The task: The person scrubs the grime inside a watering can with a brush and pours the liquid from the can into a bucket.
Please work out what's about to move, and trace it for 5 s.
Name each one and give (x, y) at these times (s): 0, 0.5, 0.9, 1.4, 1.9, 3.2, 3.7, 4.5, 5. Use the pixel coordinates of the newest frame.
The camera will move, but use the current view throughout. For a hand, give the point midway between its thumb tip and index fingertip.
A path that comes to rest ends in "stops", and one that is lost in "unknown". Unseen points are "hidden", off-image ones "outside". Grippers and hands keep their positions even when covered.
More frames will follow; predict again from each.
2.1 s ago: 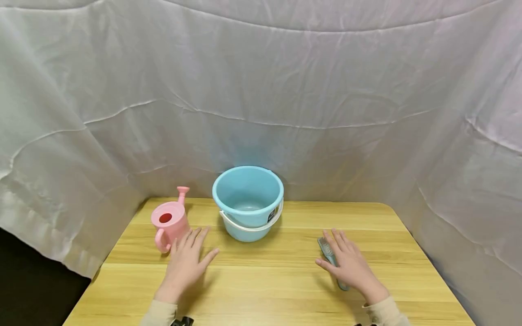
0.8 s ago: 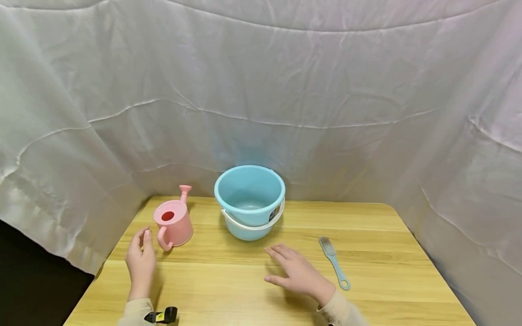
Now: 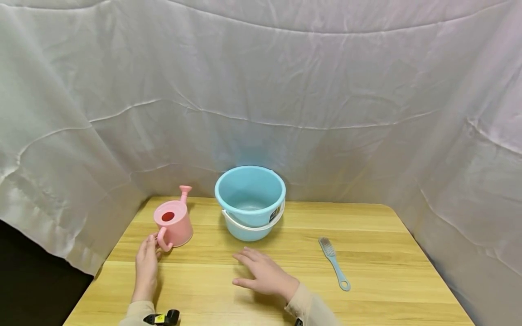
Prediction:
pink watering can: (175, 225) (171, 230) (168, 233) (165, 235) (162, 238) (157, 239) (158, 239) (171, 244) (179, 246)
left hand: (157, 233) (156, 236) (147, 238) (144, 239) (137, 239) (129, 234) (131, 233) (145, 233) (153, 234)
right hand: (234, 267) (222, 265) (214, 260) (205, 249) (203, 234) (184, 230) (185, 233) (198, 242) (207, 246)

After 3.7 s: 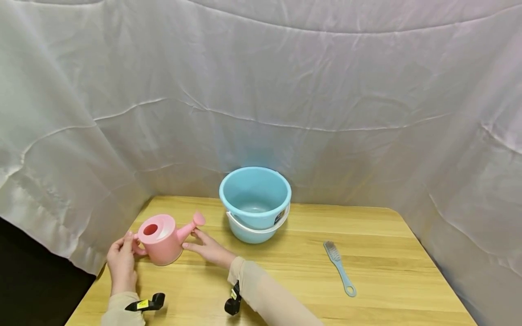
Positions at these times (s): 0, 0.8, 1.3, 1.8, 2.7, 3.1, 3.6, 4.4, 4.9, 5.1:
pink watering can: (162, 240) (174, 245) (182, 247) (190, 250) (208, 255) (220, 258) (237, 261) (269, 263) (284, 263) (288, 263)
left hand: (134, 233) (148, 233) (156, 235) (164, 235) (185, 238) (198, 240) (215, 244) (247, 247) (262, 249) (267, 249)
right hand: (188, 235) (201, 244) (210, 248) (219, 255) (239, 268) (253, 270) (272, 272) (304, 272) (320, 272) (324, 272)

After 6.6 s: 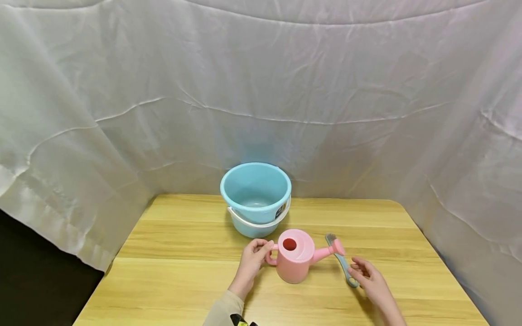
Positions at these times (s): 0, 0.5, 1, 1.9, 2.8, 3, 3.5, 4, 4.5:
light blue cleaning brush: (342, 261) (342, 260) (342, 260) (343, 259) (345, 258) (347, 258) (350, 250) (354, 245) (356, 235)
right hand: (351, 263) (350, 272) (351, 277) (351, 276) (351, 268) (353, 266) (358, 256) (363, 252) (369, 245)

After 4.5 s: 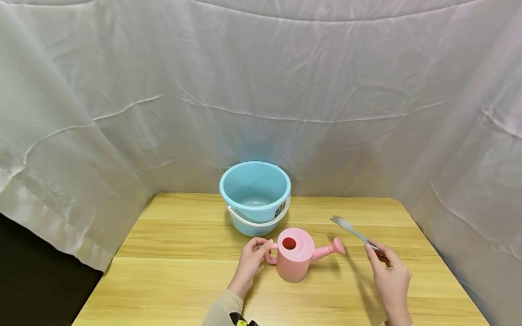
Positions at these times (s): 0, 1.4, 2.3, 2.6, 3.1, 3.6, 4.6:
light blue cleaning brush: (356, 234) (320, 235) (311, 239) (306, 239) (300, 236) (293, 233) (289, 235)
right hand: (369, 243) (339, 238) (327, 239) (321, 234) (313, 228) (304, 216) (295, 215)

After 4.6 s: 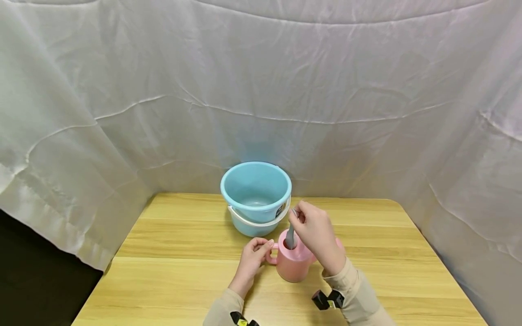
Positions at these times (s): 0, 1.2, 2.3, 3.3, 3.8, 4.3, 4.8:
right hand: (296, 215) (296, 230) (299, 222) (296, 230) (298, 223) (299, 224) (298, 230)

